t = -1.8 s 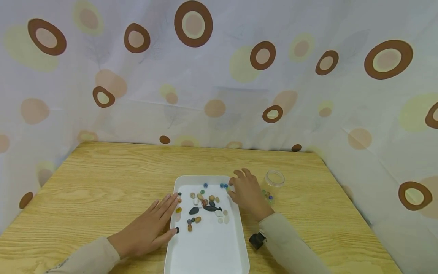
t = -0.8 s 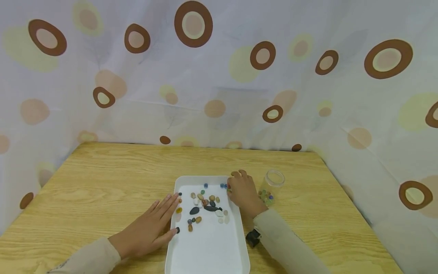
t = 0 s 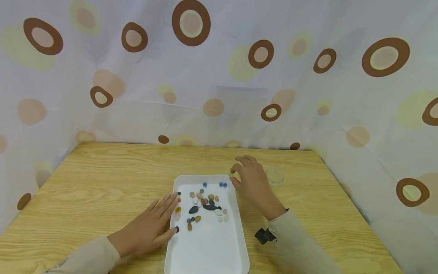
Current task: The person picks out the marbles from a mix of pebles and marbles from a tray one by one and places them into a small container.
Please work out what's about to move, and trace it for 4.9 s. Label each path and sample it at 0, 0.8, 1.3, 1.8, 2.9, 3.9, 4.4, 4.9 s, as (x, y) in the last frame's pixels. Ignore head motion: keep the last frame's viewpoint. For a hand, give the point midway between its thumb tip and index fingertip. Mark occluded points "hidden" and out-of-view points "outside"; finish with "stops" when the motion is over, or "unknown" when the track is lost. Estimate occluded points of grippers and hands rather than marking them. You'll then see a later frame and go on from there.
yellow-green glass marble: (231, 176) (275, 168) hidden hidden hidden hidden hidden hidden
right hand: (236, 175) (278, 168) (279, 173) (279, 172) (258, 169) (230, 183) stops

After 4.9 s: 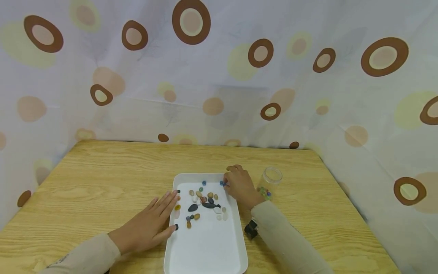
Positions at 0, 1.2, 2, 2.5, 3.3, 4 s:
blue glass marble: (225, 183) (251, 166) (274, 171) (270, 176) hidden hidden
right hand: (230, 183) (256, 167) (277, 170) (277, 170) (276, 170) (245, 171)

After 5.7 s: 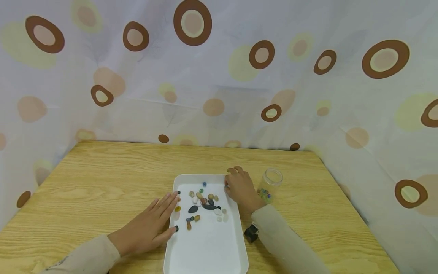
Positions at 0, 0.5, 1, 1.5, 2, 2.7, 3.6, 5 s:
blue glass marble: (227, 186) (225, 179) (248, 167) (274, 171) (275, 173) hidden hidden hidden
right hand: (230, 185) (229, 179) (252, 167) (277, 171) (278, 172) (278, 172) (250, 168) (212, 184)

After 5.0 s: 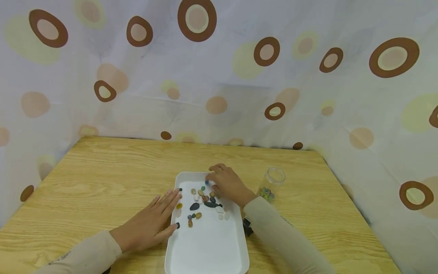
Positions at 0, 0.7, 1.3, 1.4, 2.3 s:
blue glass marble: (207, 182) (210, 184) (221, 174) (227, 171) (278, 172)
right hand: (214, 182) (216, 186) (227, 174) (232, 171) (282, 172)

